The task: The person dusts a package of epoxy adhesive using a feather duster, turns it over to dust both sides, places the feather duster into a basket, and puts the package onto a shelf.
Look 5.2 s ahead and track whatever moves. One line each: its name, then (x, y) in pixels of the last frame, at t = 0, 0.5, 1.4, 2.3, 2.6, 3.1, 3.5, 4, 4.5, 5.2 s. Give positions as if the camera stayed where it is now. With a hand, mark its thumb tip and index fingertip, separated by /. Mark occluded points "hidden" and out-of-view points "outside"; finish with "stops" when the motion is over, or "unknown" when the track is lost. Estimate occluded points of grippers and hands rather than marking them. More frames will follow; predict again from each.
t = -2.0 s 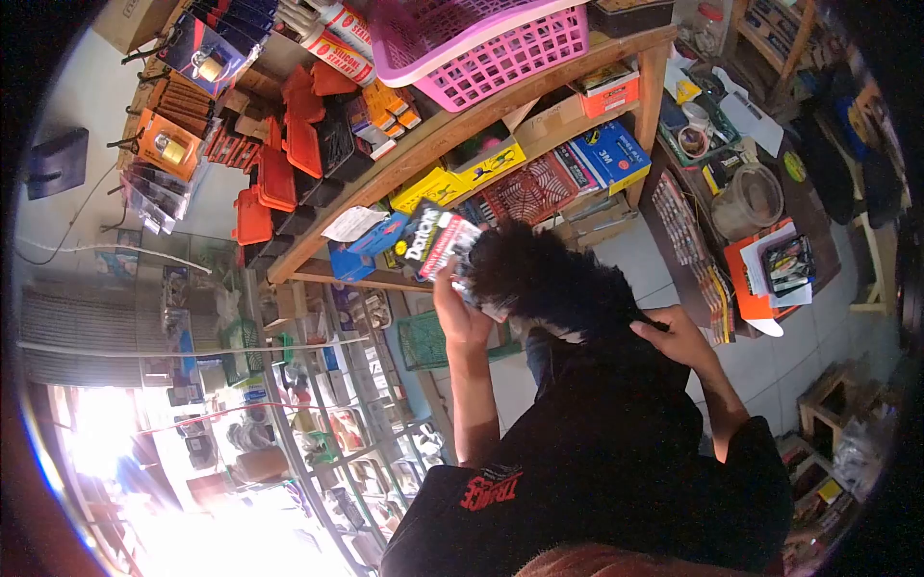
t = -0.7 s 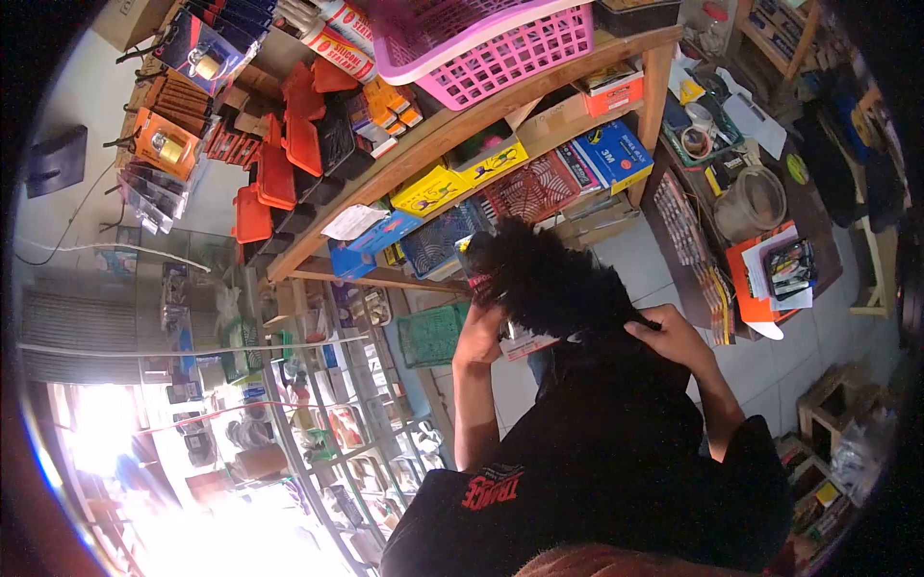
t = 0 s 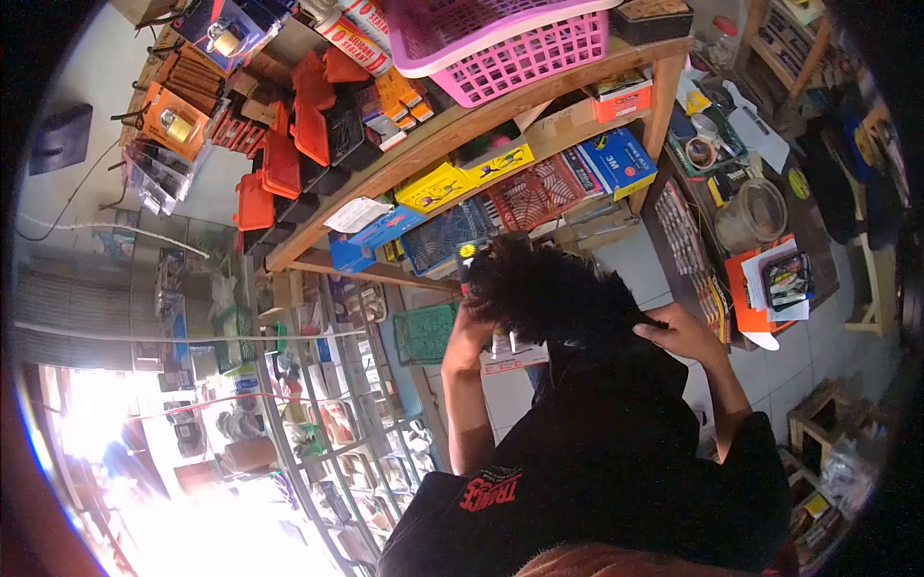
Dextone epoxy adhesive package: (498, 320) (500, 316) (449, 265) (428, 244) (434, 234) (428, 237) (433, 235) (433, 241) (433, 246) (427, 255)
black feather duster: (553, 294) (553, 286) (519, 320) (547, 304) (550, 308) (552, 308) (562, 296) (574, 276) (571, 276) (555, 306)
left hand: (498, 316)/(500, 292) (455, 268)/(484, 252) (390, 298)/(423, 234) (376, 272)/(406, 216) (385, 261)/(415, 209) (376, 260)/(402, 209) (381, 258)/(410, 203) unknown
right hand: (637, 331)/(643, 327) (636, 323)/(647, 325) (596, 360)/(600, 353) (627, 336)/(632, 336) (634, 334)/(651, 337) (639, 338)/(648, 337) (645, 326)/(651, 321) (648, 317)/(654, 319) (647, 323)/(649, 320) (643, 324)/(649, 322)

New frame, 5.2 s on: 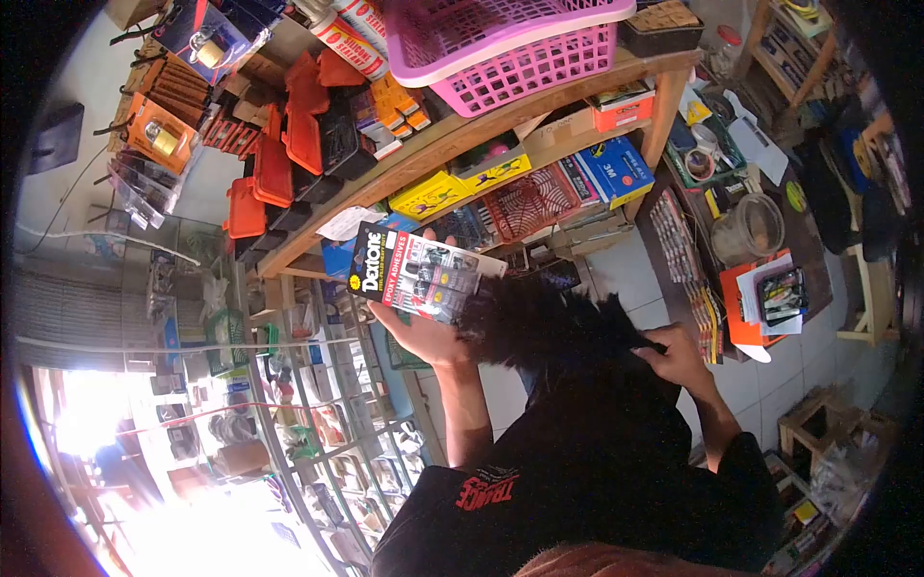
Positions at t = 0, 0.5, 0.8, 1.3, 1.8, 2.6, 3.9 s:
Dextone epoxy adhesive package: (423, 276) (425, 274) (424, 276) (424, 279) (456, 279) (466, 271) (483, 292)
black feather duster: (550, 323) (563, 293) (565, 296) (558, 299) (595, 259) (551, 310) (545, 289)
left hand: (372, 301)/(401, 240) (379, 295)/(413, 238) (377, 297)/(410, 239) (375, 302)/(409, 243) (392, 289)/(433, 239) (417, 277)/(454, 242) (457, 271)/(494, 243)
right hand: (638, 344)/(644, 341) (646, 343)/(648, 329) (646, 346)/(648, 333) (643, 343)/(646, 331) (654, 319)/(658, 314) (636, 347)/(644, 338) (606, 344)/(622, 351)

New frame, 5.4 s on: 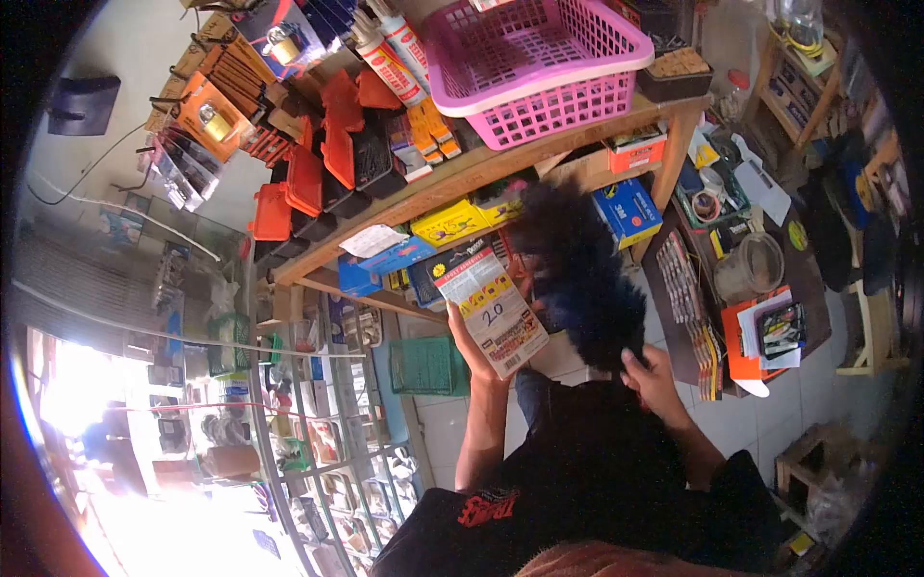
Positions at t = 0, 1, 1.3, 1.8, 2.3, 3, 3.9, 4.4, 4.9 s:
Dextone epoxy adhesive package: (489, 307) (472, 361) (476, 363) (480, 344) (425, 310) (468, 246) (455, 283) (449, 302) (312, 344)
black feather duster: (582, 276) (518, 329) (521, 327) (520, 301) (488, 284) (537, 239) (530, 261) (527, 278) (376, 305)
left hand: (448, 304)/(488, 273) (453, 323)/(490, 287) (448, 318)/(477, 286) (447, 298)/(473, 265) (392, 293)/(421, 252) (439, 206)/(487, 168) (456, 246)/(497, 193) (411, 280)/(460, 244) (274, 325)/(300, 275)
right hand: (622, 357)/(619, 368) (579, 407)/(579, 368) (596, 400)/(589, 384) (605, 398)/(611, 396) (592, 387)/(592, 379) (632, 368)/(627, 346) (606, 370)/(597, 371) (581, 389)/(578, 389) (469, 426)/(463, 405)

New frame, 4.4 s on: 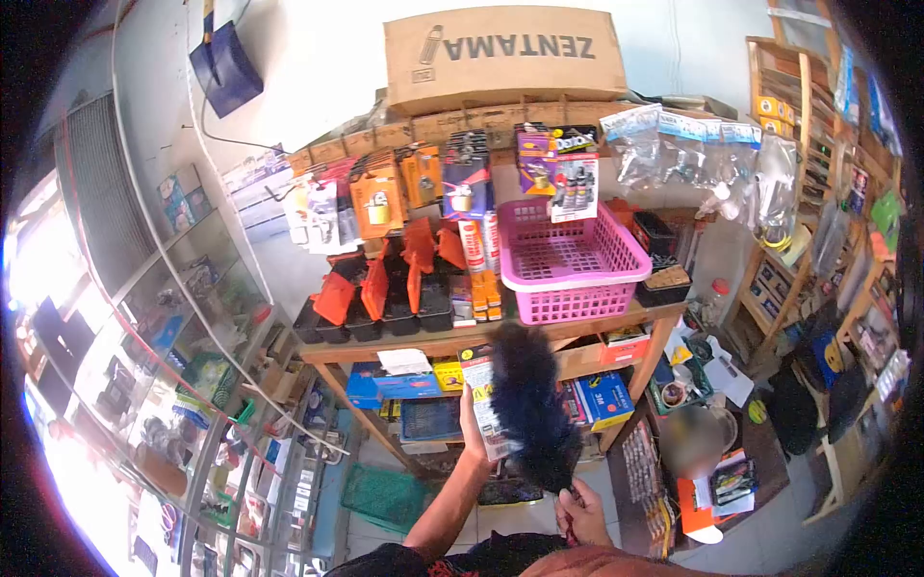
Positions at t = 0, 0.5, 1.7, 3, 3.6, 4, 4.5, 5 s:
Dextone epoxy adhesive package: (487, 404) (373, 398) (332, 431) (434, 456) (434, 425) (384, 381) (350, 336) (339, 357)
black feather duster: (536, 408) (428, 393) (400, 393) (419, 382) (439, 356) (445, 369) (406, 406) (384, 429)
left hand: (467, 381)/(506, 368) (350, 370)/(390, 346) (301, 391)/(372, 399) (418, 406)/(484, 421) (405, 383)/(455, 382) (350, 357)/(383, 334) (327, 362)/(358, 333) (316, 374)/(349, 352)
right hand: (561, 493)/(558, 496) (475, 499)/(471, 485) (479, 464)/(491, 472) (519, 446)/(526, 432) (527, 431)/(531, 419) (502, 451)/(502, 441) (469, 485)/(467, 479) (436, 514)/(440, 524)

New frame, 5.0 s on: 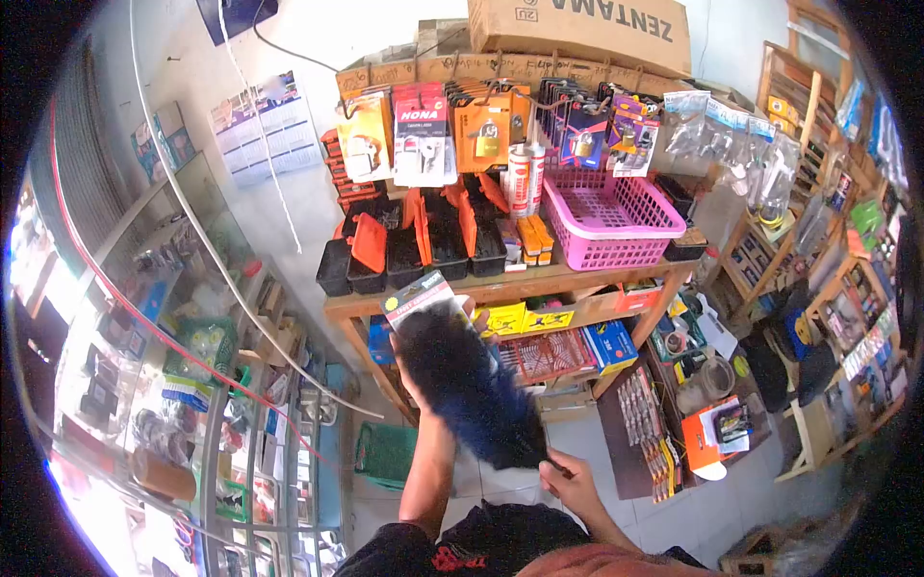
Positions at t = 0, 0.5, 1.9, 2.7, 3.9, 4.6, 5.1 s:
Dextone epoxy adhesive package: (432, 309) (406, 341) (452, 377) (429, 359) (391, 376) (425, 406) (438, 431)
black feather duster: (468, 385) (462, 409) (474, 428) (470, 413) (486, 437) (513, 426) (498, 489)
left hand: (405, 333)/(442, 303) (355, 351)/(411, 306) (426, 386)/(478, 351) (390, 385)/(434, 355) (345, 377)/(387, 332) (389, 368)/(440, 362) (423, 399)/(448, 399)
right hand: (541, 465)/(543, 475) (526, 488)/(532, 503) (508, 497)/(517, 512) (509, 491)/(516, 507) (528, 511)/(536, 517) (569, 484)/(581, 501) (587, 492)/(605, 495)

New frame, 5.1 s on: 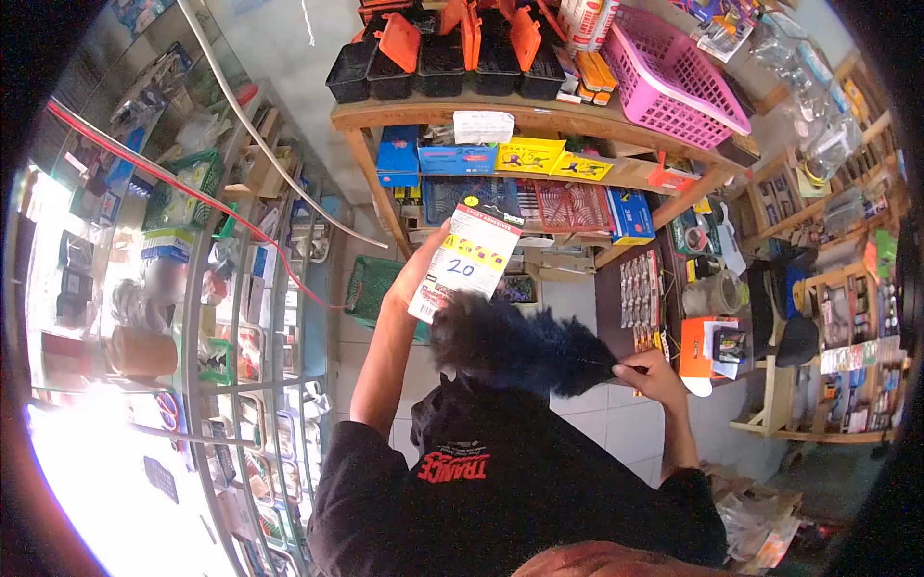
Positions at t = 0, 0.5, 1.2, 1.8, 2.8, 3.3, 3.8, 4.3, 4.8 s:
Dextone epoxy adhesive package: (465, 265) (470, 281) (469, 293) (463, 310) (475, 312) (482, 287) (471, 278) (478, 254) (481, 245)
black feather duster: (518, 348) (571, 297) (534, 308) (519, 310) (525, 311) (511, 333) (501, 337) (517, 309) (515, 312)
left hand: (452, 222)/(482, 226) (462, 233)/(488, 238) (460, 242)/(493, 250) (443, 245)/(486, 249) (445, 239)/(501, 251) (442, 247)/(496, 266) (446, 254)/(478, 253) (455, 232)/(487, 229) (453, 221)/(484, 218)
right hand: (616, 370)/(631, 378) (635, 361)/(645, 380) (603, 373)/(616, 386) (595, 366)/(607, 384) (601, 364)/(607, 376) (588, 384)/(588, 391) (580, 389)/(583, 396) (597, 362)/(605, 376) (595, 362)/(604, 377)

